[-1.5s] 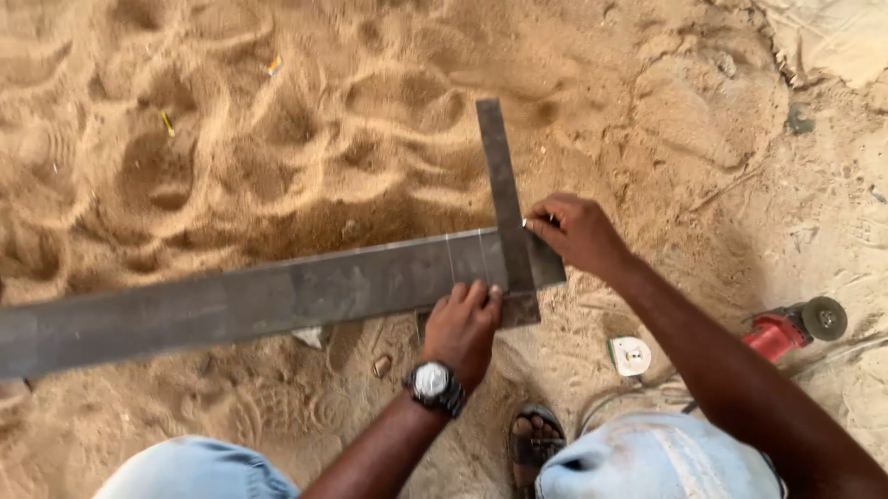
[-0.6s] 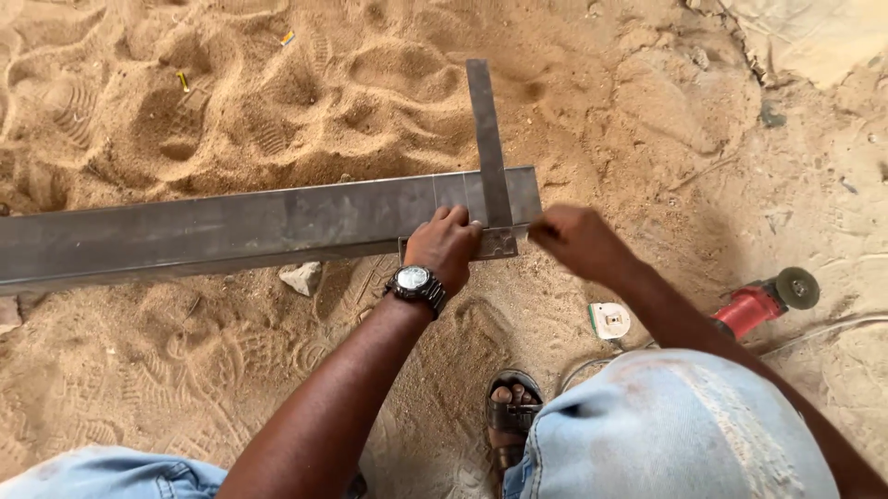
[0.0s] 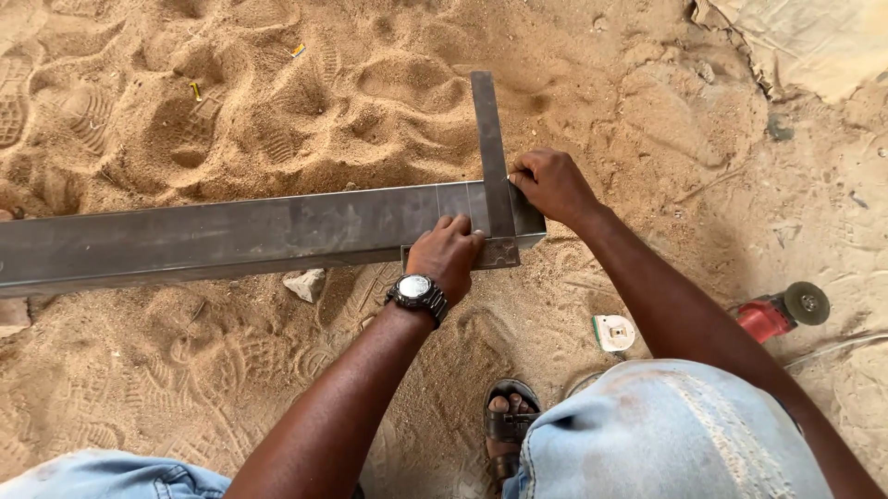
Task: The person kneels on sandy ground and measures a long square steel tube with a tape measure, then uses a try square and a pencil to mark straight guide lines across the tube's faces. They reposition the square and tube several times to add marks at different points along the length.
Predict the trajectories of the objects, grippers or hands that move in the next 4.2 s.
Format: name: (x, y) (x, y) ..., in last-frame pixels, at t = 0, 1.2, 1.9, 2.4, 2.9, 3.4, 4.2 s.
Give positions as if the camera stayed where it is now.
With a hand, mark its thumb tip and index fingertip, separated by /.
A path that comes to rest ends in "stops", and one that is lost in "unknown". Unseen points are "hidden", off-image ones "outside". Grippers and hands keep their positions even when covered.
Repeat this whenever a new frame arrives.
steel try square: (495, 183) (431, 230) (440, 241) (447, 243) (445, 243) (448, 243) (453, 238)
small white marking pencil: (511, 176) hidden hidden (459, 273) (458, 283) (460, 274) (457, 263)
left hand: (462, 258)/(479, 241) (407, 315)/(414, 293) (399, 272)/(389, 263) (397, 268)/(375, 257) stops
right hand: (512, 178)/(517, 179) (449, 297)/(448, 288) (442, 270)/(446, 267) (460, 273)/(462, 263) (460, 288)/(460, 275) (463, 279)/(463, 273) (458, 265)/(456, 265)

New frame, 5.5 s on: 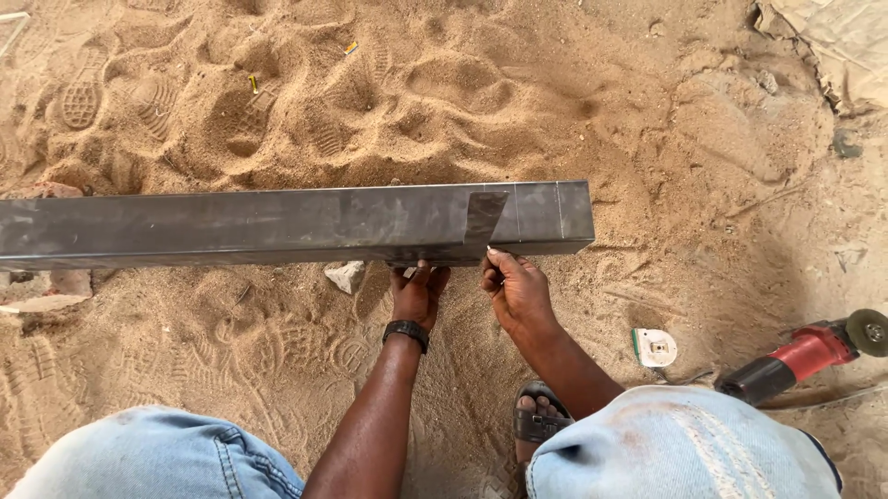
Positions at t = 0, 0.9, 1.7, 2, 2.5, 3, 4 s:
steel try square: (479, 231) (479, 230) (482, 232) (496, 232) (502, 231) stops
small white marking pencil: (490, 251) (493, 247) (498, 298) (515, 302) (514, 301) (512, 293) (509, 261)
left hand: (425, 261)/(409, 252) (425, 261)/(408, 250) (429, 260)/(410, 248) (440, 262)/(424, 252) (448, 259)/(431, 247) stops
right hand: (494, 253)/(493, 256) (490, 250)/(495, 251) (496, 302)/(501, 303) (511, 306)/(515, 307) (510, 305)/(513, 306) (510, 299)/(513, 301) (512, 267)/(511, 261)

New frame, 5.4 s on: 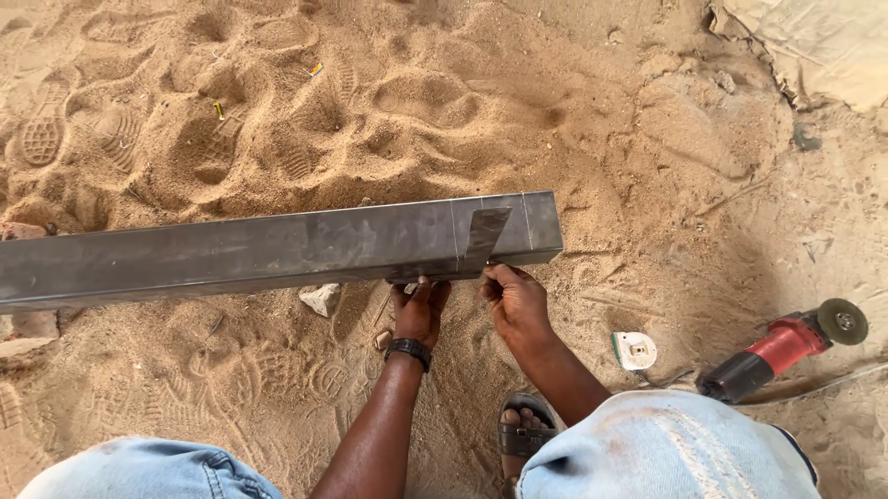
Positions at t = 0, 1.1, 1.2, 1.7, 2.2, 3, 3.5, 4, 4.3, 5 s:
steel try square: (481, 245) (478, 244) (479, 242) (493, 237) (514, 239) stops
small white marking pencil: (488, 265) (491, 255) (493, 273) (519, 304) (534, 298) (526, 284) (517, 265) (514, 266) (515, 264) (543, 245)
left hand: (426, 278)/(409, 267) (425, 275)/(406, 265) (426, 275)/(406, 265) (435, 271)/(419, 262) (456, 272)/(440, 262) stops
right hand: (491, 270)/(491, 268) (484, 257)/(493, 260) (487, 268)/(493, 276) (514, 312)/(519, 299) (533, 303)/(534, 296) (528, 289)/(525, 280) (519, 271)/(516, 268) (517, 269)/(515, 268) (517, 266)/(515, 267) (546, 254)/(546, 253)

